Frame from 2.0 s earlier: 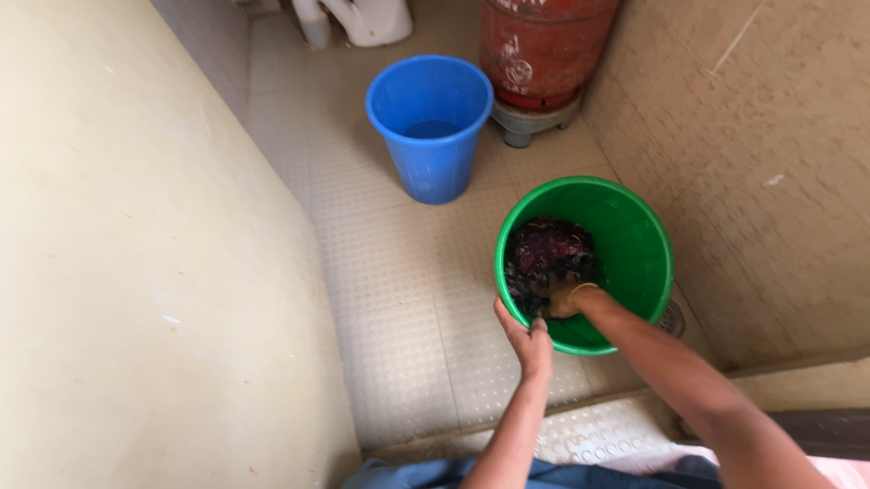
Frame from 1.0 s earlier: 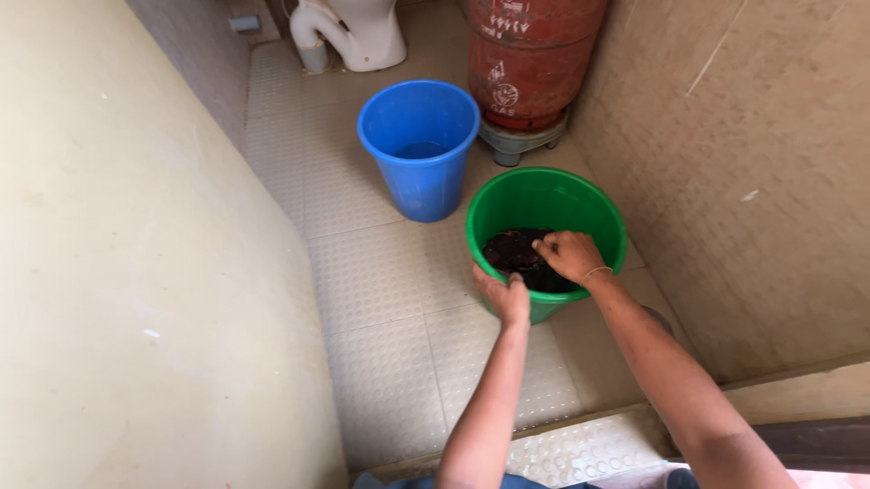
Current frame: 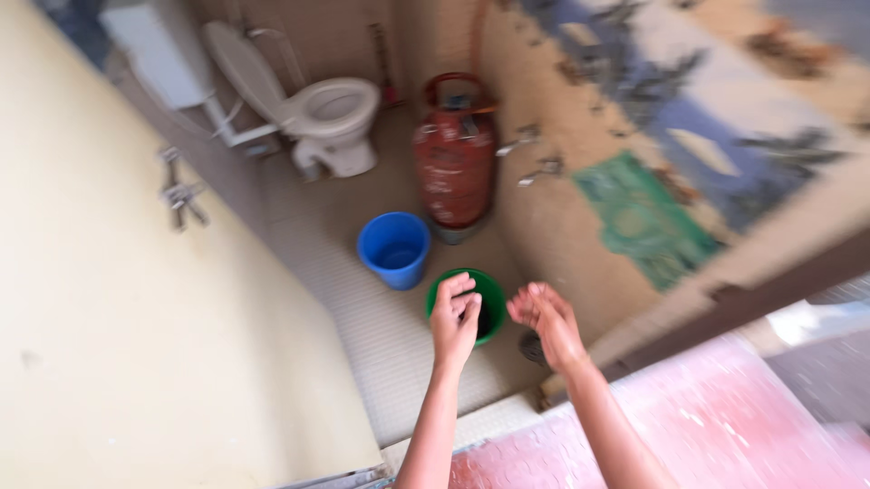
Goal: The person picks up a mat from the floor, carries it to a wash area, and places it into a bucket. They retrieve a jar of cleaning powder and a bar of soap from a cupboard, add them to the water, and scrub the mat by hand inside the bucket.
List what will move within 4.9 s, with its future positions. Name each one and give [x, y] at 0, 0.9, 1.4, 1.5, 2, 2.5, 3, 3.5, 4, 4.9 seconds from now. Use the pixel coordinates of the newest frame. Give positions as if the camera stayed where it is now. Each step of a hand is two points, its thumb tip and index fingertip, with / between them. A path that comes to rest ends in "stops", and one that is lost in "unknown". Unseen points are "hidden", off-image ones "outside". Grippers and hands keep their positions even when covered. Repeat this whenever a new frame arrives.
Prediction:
left hand: [477, 299]/[463, 278] outside unknown

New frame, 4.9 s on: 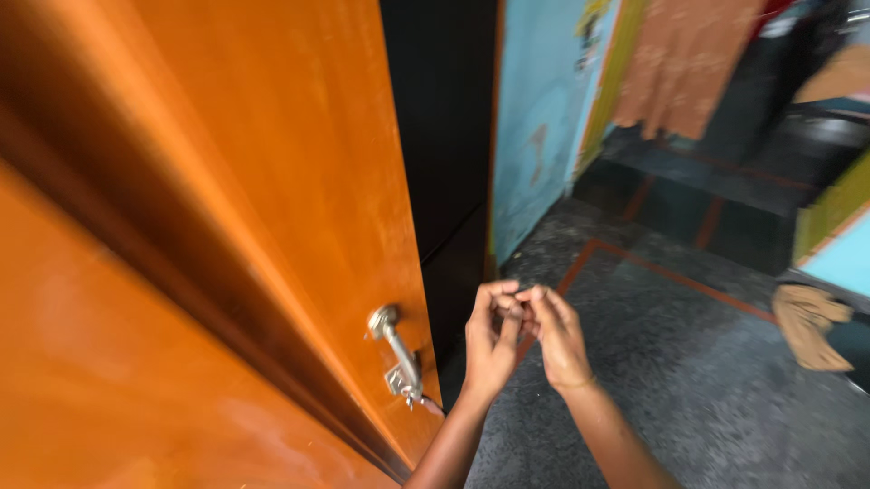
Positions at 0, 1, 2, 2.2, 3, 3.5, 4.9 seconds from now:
dark cupboard door with pale inside: [455, 136] [335, 44] outside [441, 29] hidden hidden hidden
dark cupboard door with plywood block: [408, 149] [216, 145] [252, 131] [262, 118] [193, 210] outside outside
left hand: [520, 309]/[521, 288] [314, 197]/[314, 198] [327, 177]/[300, 176] [363, 157]/[332, 138] [344, 31]/[325, 11] [151, 97]/[131, 92] outside
right hand: [541, 297]/[523, 303] [306, 146]/[305, 167] [455, 85]/[461, 64] [372, 102]/[354, 94] [346, 160]/[341, 181] [141, 17]/[128, 26] outside

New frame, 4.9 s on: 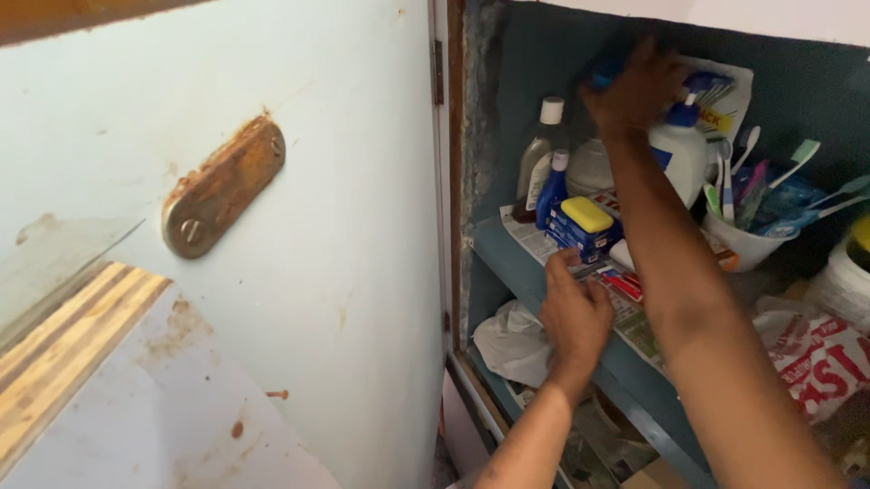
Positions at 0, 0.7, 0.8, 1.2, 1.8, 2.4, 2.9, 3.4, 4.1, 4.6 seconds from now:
clear plastic jar of powder: [598, 143] [624, 124] [626, 110] [750, 187] hidden outside outside outside outside outside
blue jar lid: [612, 68] [657, 46] [681, 52] outside hidden outside outside outside outside [3, 265]
left hand: [592, 281]/[571, 252] [602, 290]/[582, 260] [603, 286]/[582, 257] [648, 319]/[608, 279] outside outside outside outside outside outside
right hand: [586, 87]/[655, 37] [630, 48]/[665, 28] [646, 51]/[689, 26] [815, 140]/outside unknown

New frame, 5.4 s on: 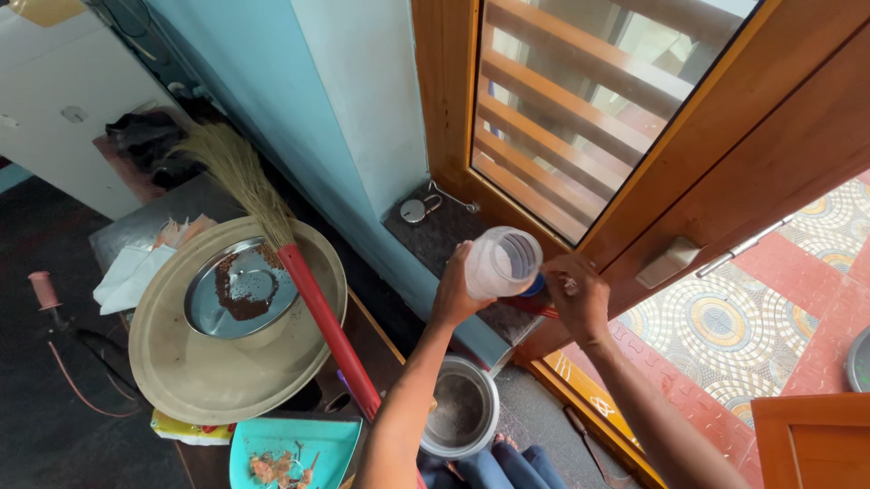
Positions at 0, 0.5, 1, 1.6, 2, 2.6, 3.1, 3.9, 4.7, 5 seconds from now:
clear plastic jar of powder: [498, 266] [510, 280] [510, 273] [513, 260] [496, 243] [486, 246] [486, 246] [486, 246] hidden hidden
handful of white powder: hidden hidden hidden hidden [526, 225] [579, 314] [767, 452] outside [865, 151] [827, 107]
left hand: [495, 296]/[466, 241] [500, 308]/[491, 253] [502, 308]/[489, 248] [499, 303]/[484, 237] [491, 289]/[464, 226] [498, 313]/[491, 301] [749, 432]/[744, 426] outside outside outside
right hand: [553, 271]/[552, 264] [521, 301]/[510, 285] [516, 284]/[516, 276] [522, 246]/[525, 254] [539, 213]/[530, 215] [602, 311]/[585, 302] [794, 457]/[773, 439] outside outside/[867, 145] [845, 101]/[827, 102]

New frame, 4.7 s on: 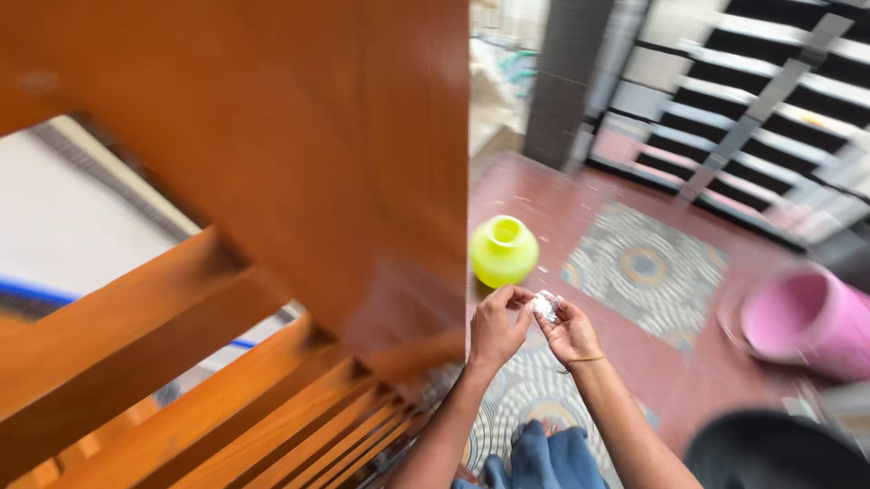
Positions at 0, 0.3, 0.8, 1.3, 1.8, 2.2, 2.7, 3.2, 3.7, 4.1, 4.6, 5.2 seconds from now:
handful of white powder: [545, 306] [508, 244] [473, 209] [405, 178] [338, 122] [284, 83] [247, 72] hidden hidden hidden hidden hidden
left hand: [534, 304]/[530, 299] [476, 200]/[473, 199] [400, 238]/[396, 239] [338, 187]/[335, 187] [292, 131]/[289, 131] [264, 101]/[262, 100] [236, 81]/[237, 80] [237, 42]/[239, 43] [343, 36]/[348, 33] [453, 93]/[461, 88] [627, 116]/[632, 118] outside
right hand: [562, 302]/[548, 296] [524, 236]/[509, 236] [483, 194]/[470, 199] [411, 163]/[402, 169] [340, 112]/[334, 117] [283, 83]/[279, 83] [247, 58]/[243, 58] [262, 48]/[261, 49] [398, 90]/[397, 87] [507, 159]/[510, 155] [695, 216]/[703, 214] outside

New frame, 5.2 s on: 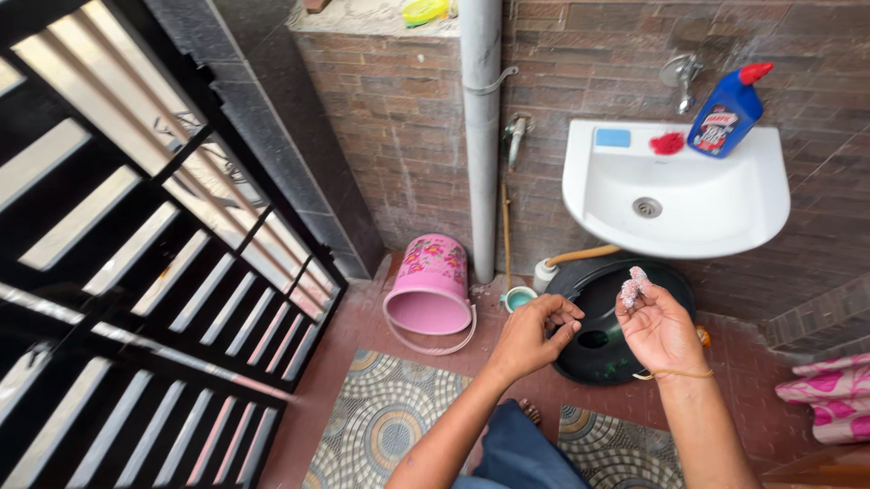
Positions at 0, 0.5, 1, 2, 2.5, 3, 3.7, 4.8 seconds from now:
blue soap bar: [613, 137] [613, 137] [621, 174] [527, 167] [570, 184] outside outside hidden
left hand: [573, 324]/[573, 314] [609, 193]/[612, 176] [612, 179]/[620, 152] [519, 158]/[513, 144] [556, 170]/[562, 142] outside outside unknown
right hand: [648, 282]/[638, 273] [674, 203]/[662, 197] [678, 235]/[671, 229] [582, 173]/[576, 169] [612, 182]/[605, 179] outside outside unknown

